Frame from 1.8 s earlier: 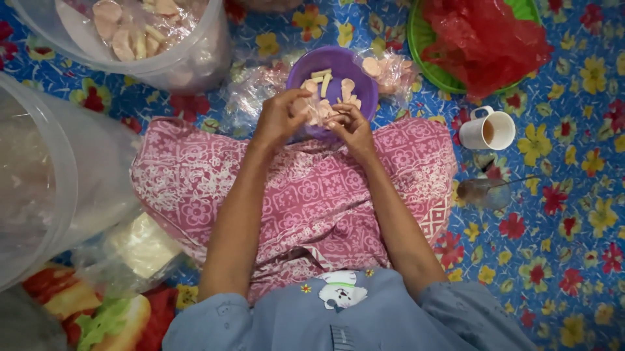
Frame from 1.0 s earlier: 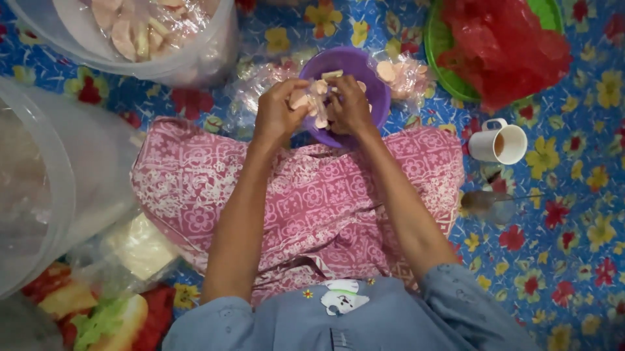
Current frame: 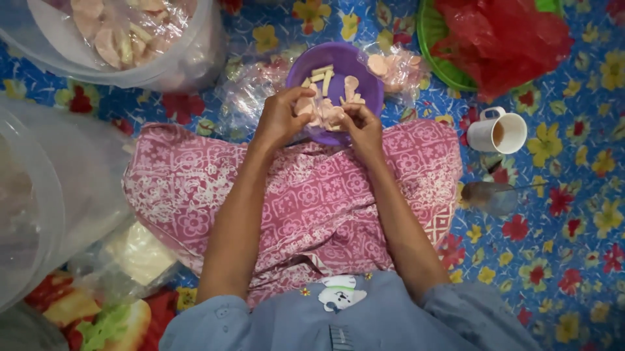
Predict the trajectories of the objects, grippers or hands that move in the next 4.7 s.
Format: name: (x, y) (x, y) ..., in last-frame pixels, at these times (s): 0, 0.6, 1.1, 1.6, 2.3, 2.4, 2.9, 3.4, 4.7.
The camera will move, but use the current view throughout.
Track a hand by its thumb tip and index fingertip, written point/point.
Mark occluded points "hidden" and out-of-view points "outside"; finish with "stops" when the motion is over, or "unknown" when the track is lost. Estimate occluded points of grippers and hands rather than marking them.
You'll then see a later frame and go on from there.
small clear plastic bag of pink crackers: (320, 113) (321, 118) (320, 122) (321, 122) (322, 123) (321, 123) (320, 120) (319, 117) (404, 62)
left hand: (313, 122)/(318, 96) (320, 131)/(327, 106) (321, 134)/(326, 106) (321, 123)/(324, 115) (327, 119)/(328, 115) (328, 116)/(329, 112) (324, 114)/(321, 115) (310, 107)/(308, 113) (262, 110)/(257, 96)
right hand: (340, 114)/(341, 106) (336, 124)/(337, 116) (326, 139)/(332, 116) (328, 132)/(333, 110) (330, 121)/(329, 118) (326, 123)/(327, 117) (327, 123)/(327, 122) (324, 127)/(324, 133) (348, 120)/(349, 111)

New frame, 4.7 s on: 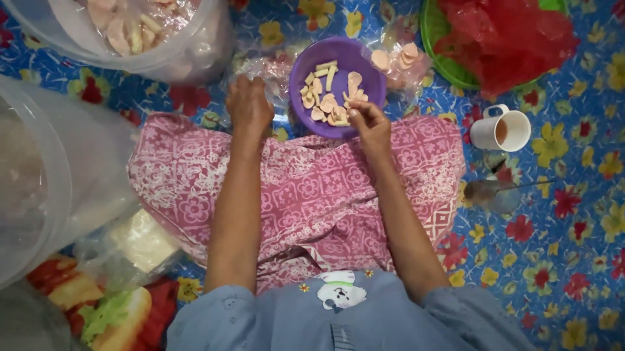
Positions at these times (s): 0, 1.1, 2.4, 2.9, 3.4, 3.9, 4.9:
small clear plastic bag: hidden (271, 74) (291, 96) (302, 105) (315, 108) (315, 107) (319, 121)
left hand: (267, 103)/(262, 89) (256, 75)/(258, 77) (268, 79)/(269, 82) (249, 73)/(249, 72) (310, 93)/(303, 73) (307, 94)/(303, 88) (306, 95)/(297, 72)
right hand: (350, 111)/(352, 102) (349, 109)/(348, 105) (327, 82)/(326, 82) (343, 97)/(345, 99) (347, 107)/(346, 105) (345, 107)/(345, 108) (350, 122)/(346, 118)

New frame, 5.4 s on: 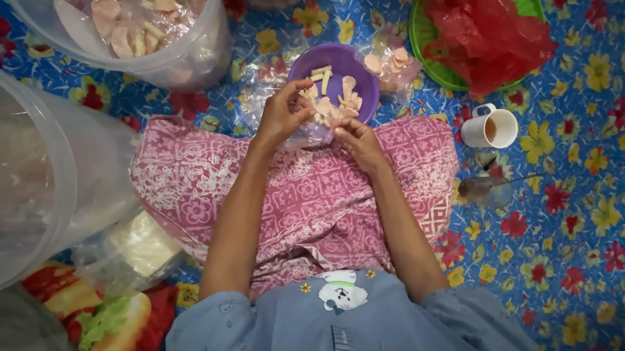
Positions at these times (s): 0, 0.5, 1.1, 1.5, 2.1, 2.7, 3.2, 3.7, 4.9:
small clear plastic bag: (316, 122) (322, 116) (325, 119) (329, 120) (326, 123) (319, 122) (304, 114) (306, 108) (326, 120)
left hand: (311, 112)/(311, 81) (321, 102)/(321, 93) (331, 111)/(328, 110) (333, 117)/(325, 115) (324, 115)/(328, 108) (316, 117)/(318, 101) (309, 96)/(303, 80) (312, 96)/(310, 77) (321, 125)/(328, 108)
right hand: (335, 129)/(334, 122) (343, 115)/(343, 117) (332, 114)/(336, 115) (336, 114)/(343, 112) (339, 127)/(336, 131) (348, 127)/(343, 116) (332, 115)/(329, 104) (323, 112)/(324, 105) (338, 116)/(341, 110)

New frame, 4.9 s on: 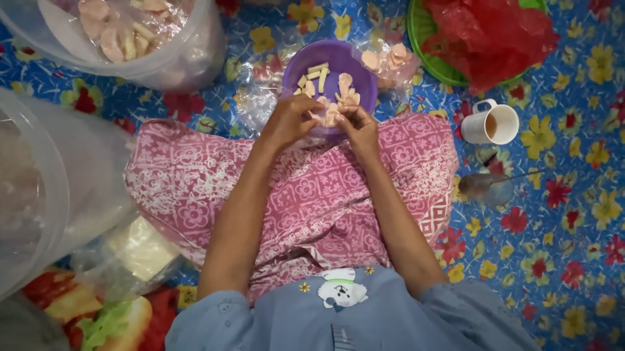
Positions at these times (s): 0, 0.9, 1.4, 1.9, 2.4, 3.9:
small clear plastic bag: (324, 121) (321, 118) (303, 108) (308, 106) (322, 111) (325, 121)
left hand: (319, 125)/(326, 109) (314, 119)/(318, 104) (307, 104)/(308, 86) (310, 102)/(313, 87) (319, 110)/(325, 94) (324, 127)/(330, 111)
right hand: (336, 116)/(339, 110) (343, 118)/(340, 110) (331, 117)/(331, 103) (330, 112)/(330, 103) (338, 106)/(340, 97) (333, 119)/(336, 114)

